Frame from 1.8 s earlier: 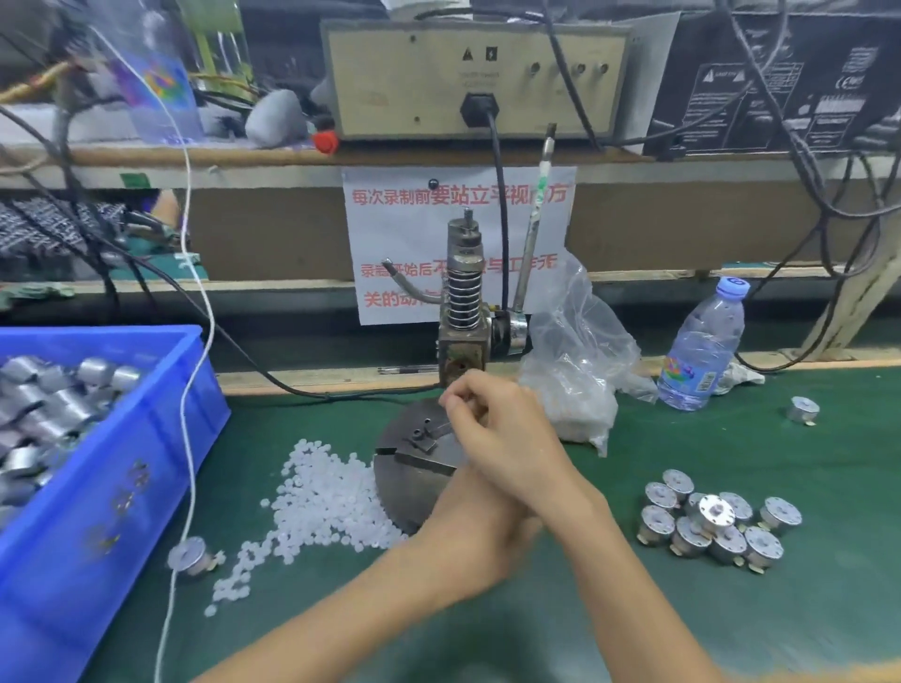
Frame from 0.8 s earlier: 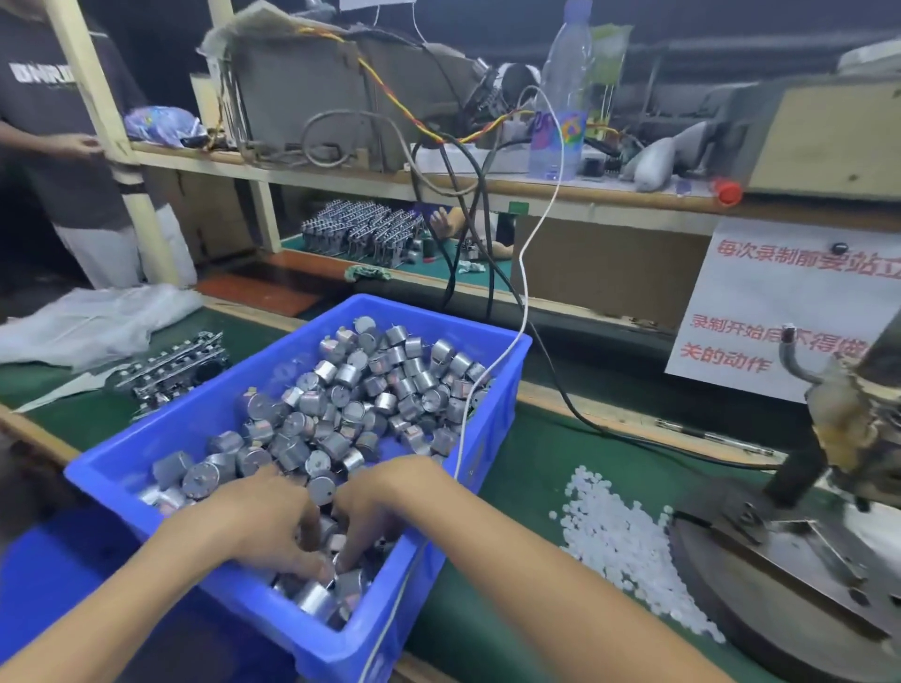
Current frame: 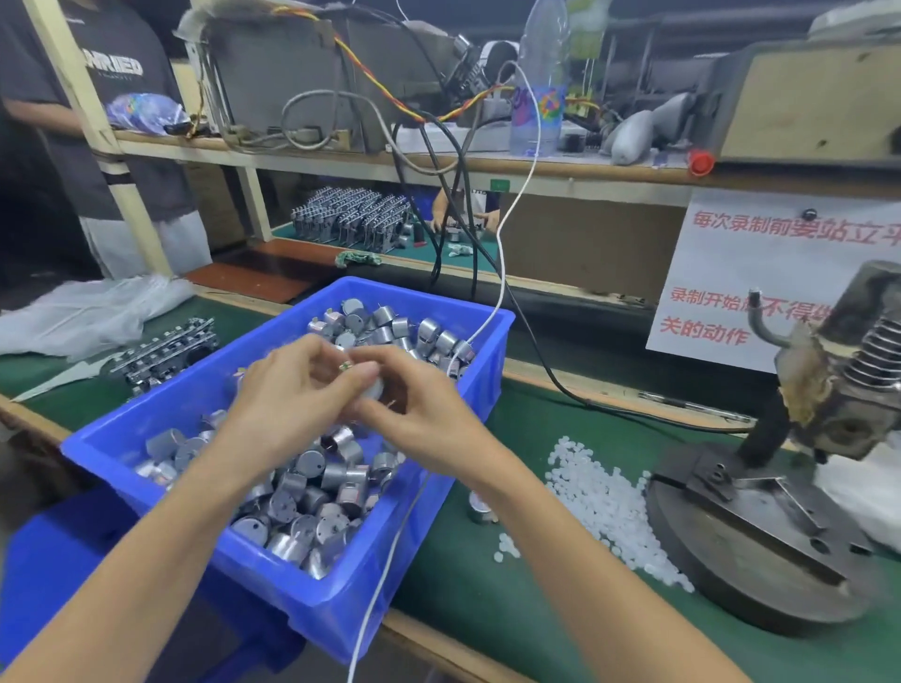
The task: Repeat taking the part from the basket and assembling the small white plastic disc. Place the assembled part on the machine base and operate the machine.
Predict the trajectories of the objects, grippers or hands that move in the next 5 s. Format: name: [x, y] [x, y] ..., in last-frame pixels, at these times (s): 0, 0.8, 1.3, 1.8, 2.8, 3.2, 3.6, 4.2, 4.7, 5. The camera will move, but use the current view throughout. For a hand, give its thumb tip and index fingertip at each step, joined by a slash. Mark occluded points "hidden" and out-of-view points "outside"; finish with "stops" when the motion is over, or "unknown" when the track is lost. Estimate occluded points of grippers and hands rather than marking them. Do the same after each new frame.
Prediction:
small silver cylindrical motor: [367, 383] [633, 551] [654, 571] [632, 564] [624, 566] [638, 557] [627, 564] [615, 563] [738, 530] [781, 495]
left hand: [375, 361]/[358, 365] [583, 537]/[575, 530] [621, 592]/[622, 594] [602, 559]/[608, 564] [625, 583]/[620, 569] [623, 579]/[621, 570] [626, 573]/[622, 569] [613, 597]/[624, 544] [736, 552]/[757, 497] [803, 504]/[751, 485]
right hand: [346, 397]/[343, 361] [621, 556]/[623, 537] [658, 571]/[649, 551] [630, 564]/[629, 546] [624, 562]/[619, 553] [637, 555]/[629, 542] [628, 561]/[623, 549] [616, 581]/[606, 553] [758, 489]/[744, 515] [815, 514]/[803, 505]

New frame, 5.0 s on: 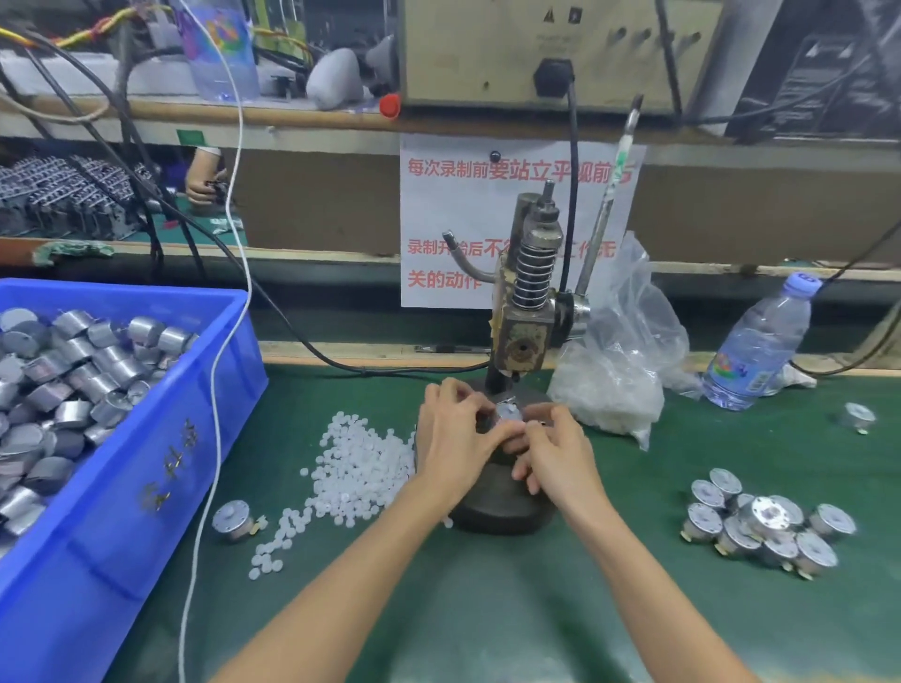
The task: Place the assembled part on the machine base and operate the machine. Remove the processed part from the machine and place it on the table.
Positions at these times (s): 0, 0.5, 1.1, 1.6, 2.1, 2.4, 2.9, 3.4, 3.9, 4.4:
small silver cylindrical motor: [508, 414] [504, 414] [502, 414] [576, 450] [860, 528] [849, 544] hidden hidden hidden hidden
metal press lever with green tape: [608, 197] [608, 199] [676, 283] [622, 191] stops
left hand: [521, 418]/[491, 411] [518, 420]/[499, 393] [514, 418]/[493, 391] [572, 464]/[567, 440] [844, 539]/[826, 498] [820, 533]/[812, 495] [756, 484]/[749, 444] [437, 385]/[437, 348] outside outside
right hand: [532, 423]/[521, 418] [624, 165]/[635, 152] [671, 250]/[660, 266] [558, 459]/[572, 443] [846, 521]/[849, 519] [828, 537]/[839, 520] [763, 452]/[771, 445] [423, 345]/[425, 340] outside outside

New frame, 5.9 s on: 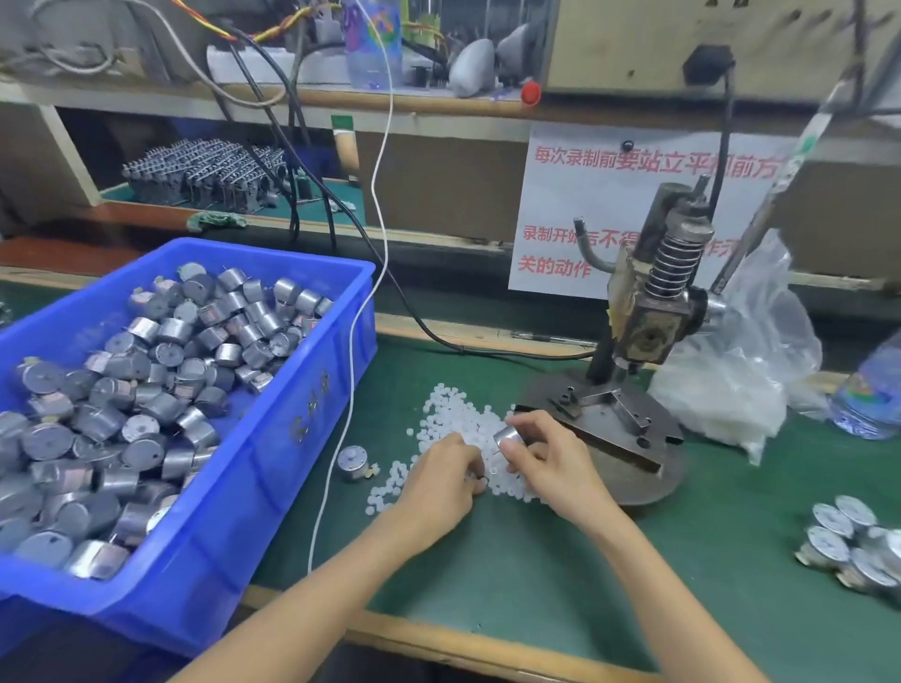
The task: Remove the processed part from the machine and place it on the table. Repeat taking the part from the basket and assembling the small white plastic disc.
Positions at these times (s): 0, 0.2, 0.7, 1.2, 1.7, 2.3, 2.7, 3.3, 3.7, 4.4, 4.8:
small silver cylindrical motor: [510, 441] [508, 441] [505, 446] [510, 447] [496, 466] [489, 463] [487, 466] [481, 467] [523, 433] [620, 399] [622, 398]
metal press lever with green tape: [777, 190] [777, 190] [777, 190] [777, 190] [777, 190] [777, 190] [777, 190] [777, 190] [777, 190] [777, 190] [811, 183]
left hand: [480, 477]/[479, 471] [469, 466]/[479, 466] [496, 474]/[494, 470] [505, 464]/[501, 465] [473, 472]/[482, 472] [469, 480]/[471, 475] [470, 485]/[478, 481] [466, 492]/[478, 455] [531, 456]/[515, 428] [622, 405]/[607, 380] [624, 404]/[605, 380]
right hand: [500, 440]/[502, 424] [501, 439]/[502, 423] [501, 446]/[500, 426] [506, 447]/[504, 429] [499, 472]/[494, 453] [497, 462]/[490, 460] [494, 463]/[489, 461] [488, 484]/[482, 464] [535, 440]/[533, 427] [717, 347]/[707, 329] [800, 161]/[793, 168]

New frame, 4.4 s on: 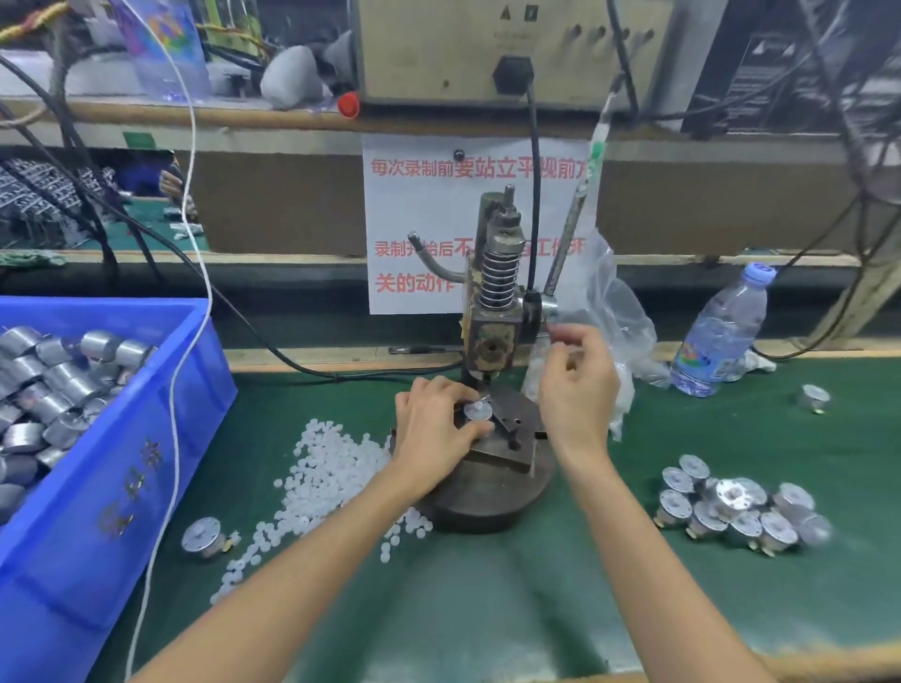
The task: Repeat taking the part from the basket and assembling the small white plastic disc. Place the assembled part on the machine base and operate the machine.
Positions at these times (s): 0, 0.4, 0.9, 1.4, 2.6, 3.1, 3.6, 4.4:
small silver cylindrical motor: [477, 413] [479, 411] [478, 411] [567, 444] hidden [823, 504] hidden hidden
metal press lever with green tape: [581, 190] [604, 187] [641, 286] [571, 199] stops
left hand: [490, 412]/[476, 388] [493, 411]/[474, 389] [492, 411]/[472, 390] [556, 456]/[553, 429] [752, 479]/[738, 438] [534, 409]/[528, 375] [32, 449]/[34, 412] outside
right hand: [557, 346]/[545, 331] [588, 169]/[583, 175] [616, 270]/[606, 281] [531, 439]/[547, 432] [751, 451]/[763, 425] [528, 366]/[528, 337] [26, 424]/[10, 401] outside

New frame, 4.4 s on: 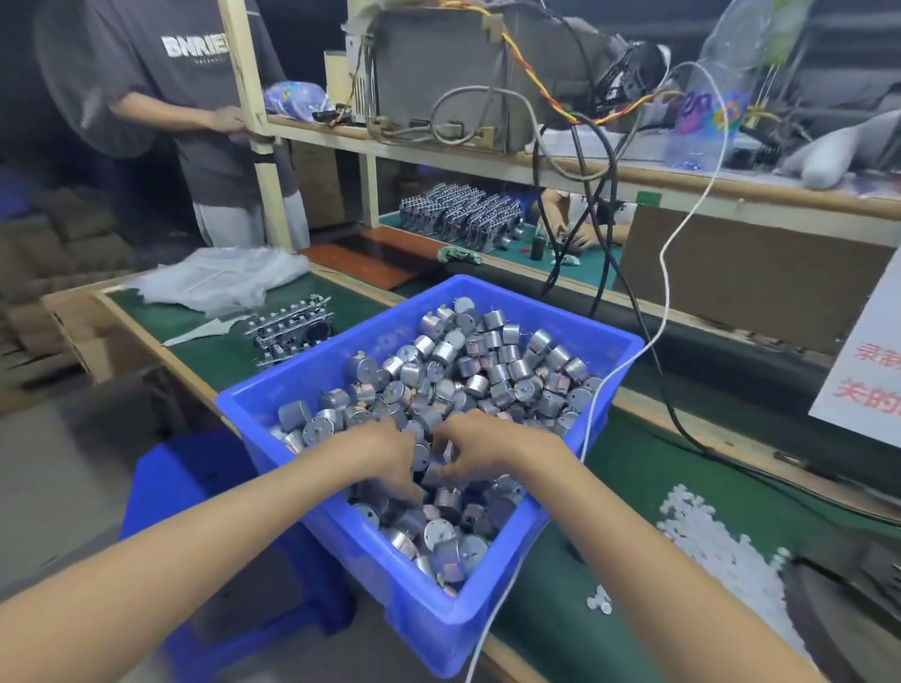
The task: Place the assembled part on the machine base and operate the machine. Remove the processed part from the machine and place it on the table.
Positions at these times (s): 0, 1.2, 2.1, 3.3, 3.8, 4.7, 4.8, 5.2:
small silver cylindrical motor: hidden [757, 529] [806, 675] [754, 643] [803, 643] outside outside outside
left hand: [422, 495]/[404, 446] [771, 509]/[737, 506] [751, 644]/[742, 653] [738, 646]/[739, 649] [760, 635]/[769, 625] outside outside outside
right hand: [434, 470]/[439, 454] [726, 545]/[734, 504] [806, 673]/[805, 646] [767, 637]/[753, 619] [749, 658]/[742, 619] outside outside outside

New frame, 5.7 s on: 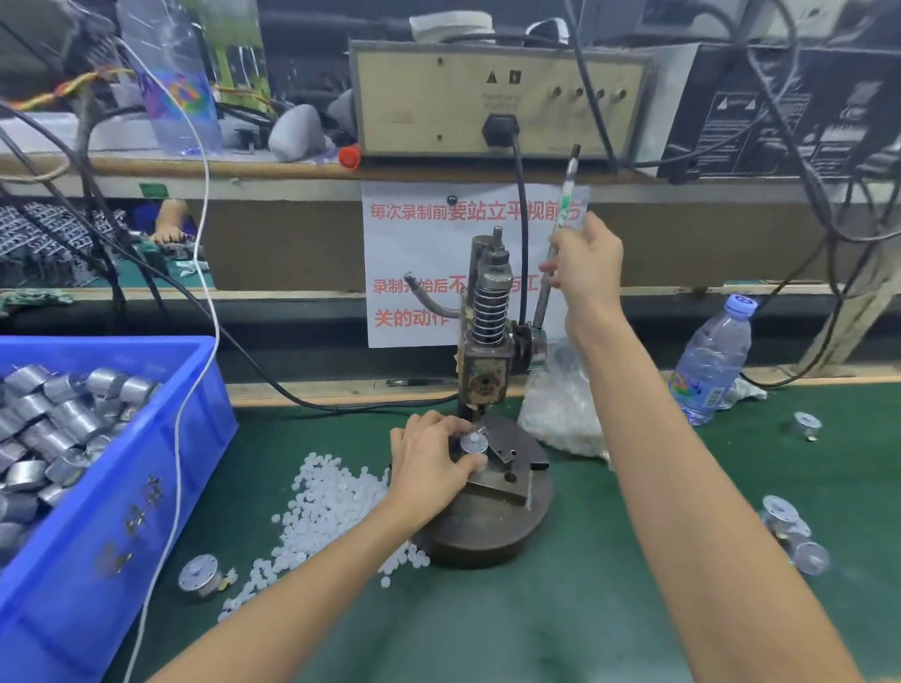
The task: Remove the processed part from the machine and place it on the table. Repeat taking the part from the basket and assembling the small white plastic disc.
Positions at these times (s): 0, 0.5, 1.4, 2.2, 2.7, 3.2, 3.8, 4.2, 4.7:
small silver cylindrical motor: [474, 444] [475, 445] [483, 453] [782, 493] [720, 487] hidden hidden hidden hidden
metal press lever with green tape: [556, 239] [617, 301] [566, 232] [566, 232] [566, 232] [566, 232] hidden hidden hidden
left hand: [483, 444]/[472, 416] [486, 443]/[466, 423] [500, 453]/[478, 432] [753, 550]/[728, 482] [743, 524]/[720, 465] [661, 484]/[640, 425] [157, 460]/[126, 400] outside outside
right hand: [559, 240]/[567, 218] [569, 294]/[584, 308] [526, 410]/[527, 411] [764, 486]/[774, 479] [715, 473]/[718, 464] [634, 414]/[631, 405] [142, 425]/[139, 421] outside outside

